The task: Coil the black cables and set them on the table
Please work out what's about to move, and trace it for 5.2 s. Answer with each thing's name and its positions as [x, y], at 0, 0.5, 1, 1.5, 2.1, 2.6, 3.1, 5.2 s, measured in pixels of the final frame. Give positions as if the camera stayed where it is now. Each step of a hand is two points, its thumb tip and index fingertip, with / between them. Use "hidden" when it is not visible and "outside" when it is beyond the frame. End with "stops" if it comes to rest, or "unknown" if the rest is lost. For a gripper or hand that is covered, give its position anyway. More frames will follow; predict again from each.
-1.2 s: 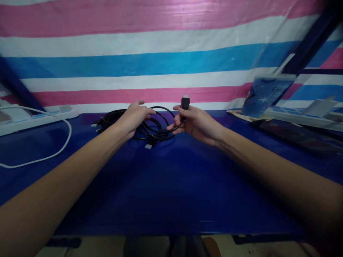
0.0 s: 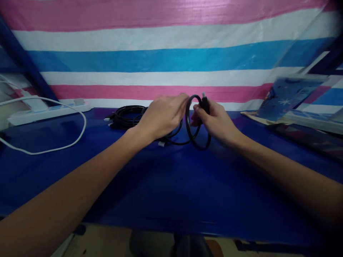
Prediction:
black HDMI cable: [192, 125] [191, 121] [180, 126] [182, 124] [181, 123] [194, 119] [201, 121] [194, 119]
left hand: [187, 105]/[188, 103] [187, 94]/[210, 122] [203, 106]/[217, 120] [212, 153]/[198, 153] [193, 153]/[187, 150] [191, 141]/[189, 144] [188, 123]/[195, 90] [247, 126]/[201, 144]
right hand: [193, 106]/[196, 112] [199, 104]/[202, 107] [196, 107]/[196, 105] [197, 111]/[193, 107] [186, 117]/[184, 119] [206, 98]/[204, 98] [210, 98]/[213, 98] [201, 113]/[194, 81]

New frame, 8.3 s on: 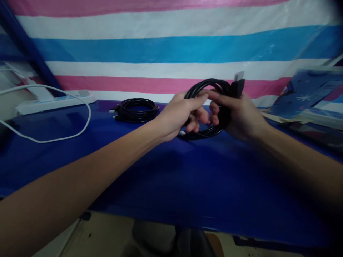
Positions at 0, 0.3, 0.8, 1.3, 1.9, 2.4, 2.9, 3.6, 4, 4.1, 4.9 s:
black HDMI cable: [209, 107] [206, 107] [205, 106] [211, 108] [210, 101] [210, 103] [209, 111] [204, 117] [226, 111] [227, 105] [232, 87]
left hand: [208, 94]/[217, 100] [186, 92]/[192, 92] [221, 91]/[191, 110] [224, 84]/[203, 109] [211, 66]/[182, 101] [223, 57]/[198, 109] [199, 62]/[192, 106] [242, 72]/[197, 113] [278, 135]/[218, 145] [260, 117]/[213, 130] [210, 90]/[195, 105]
right hand: [207, 95]/[208, 98] [203, 89]/[213, 107] [207, 106]/[212, 113] [208, 97]/[227, 102] [200, 103]/[219, 112] [207, 101]/[208, 95] [206, 108]/[209, 105] [205, 102]/[209, 105] unknown

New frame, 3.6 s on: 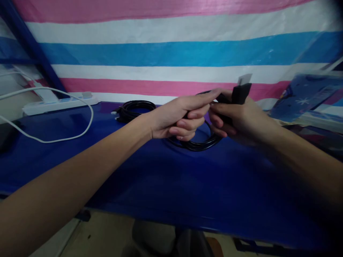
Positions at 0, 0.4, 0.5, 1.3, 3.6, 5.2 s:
black HDMI cable: [201, 120] [221, 116] [223, 109] [228, 92] [205, 114] [226, 83]
left hand: [236, 79]/[194, 117] [269, 139]/[213, 147] [253, 122]/[209, 133] [208, 95]/[193, 108] [201, 104]/[208, 104] [195, 75]/[186, 87]

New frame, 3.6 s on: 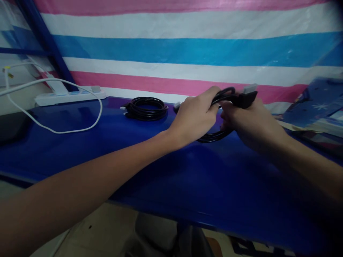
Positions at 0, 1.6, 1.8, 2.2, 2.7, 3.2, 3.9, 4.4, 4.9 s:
black HDMI cable: [220, 113] [247, 81] [273, 63] [221, 100] [214, 111] [221, 104] [208, 121] [218, 102] [234, 101]
left hand: [217, 102]/[224, 103] [215, 72]/[203, 84] [226, 124]/[207, 133] [214, 79]/[215, 83] [233, 97]/[215, 109] [207, 70]/[215, 80] [228, 118]/[226, 114] [223, 83]/[198, 95] [241, 111]/[244, 112]
right hand: [220, 107]/[223, 110] [248, 90]/[246, 80] [274, 76]/[280, 70] [224, 102]/[222, 97] [215, 111]/[224, 110] [219, 104]/[215, 97] [215, 117]/[214, 115] [215, 105]/[213, 100] [226, 102]/[234, 100]

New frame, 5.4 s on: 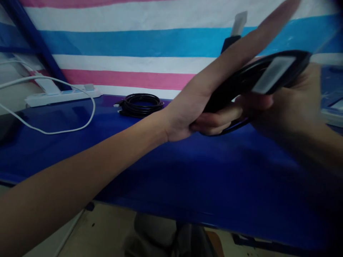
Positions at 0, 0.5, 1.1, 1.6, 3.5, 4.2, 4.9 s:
black HDMI cable: [249, 86] [220, 115] [227, 89] [237, 93] [223, 104] [233, 94] [218, 113]
left hand: [266, 39]/[283, 115] [234, 127]/[231, 131] [228, 79]/[231, 90] [241, 86]/[232, 106] [234, 92]/[232, 93] [234, 102]/[234, 103] [247, 104]/[227, 127]
right hand: [237, 82]/[246, 94] [224, 108]/[209, 95] [234, 78]/[231, 83] [230, 78]/[258, 96] [238, 65]/[257, 91] [251, 58]/[266, 90] unknown

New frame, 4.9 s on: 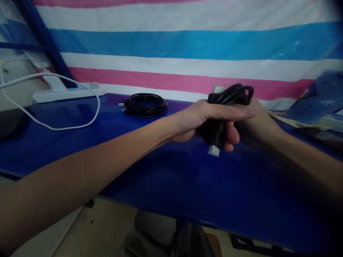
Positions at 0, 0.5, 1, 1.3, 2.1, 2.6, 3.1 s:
black HDMI cable: [225, 114] [214, 111] [218, 119] [212, 116] [211, 108] [217, 85] [240, 91]
left hand: [255, 106]/[234, 129] [229, 100]/[210, 108] [256, 92]/[215, 123] [244, 78]/[215, 106] [228, 72]/[199, 96] [198, 41]/[182, 73] [231, 43]/[204, 80]

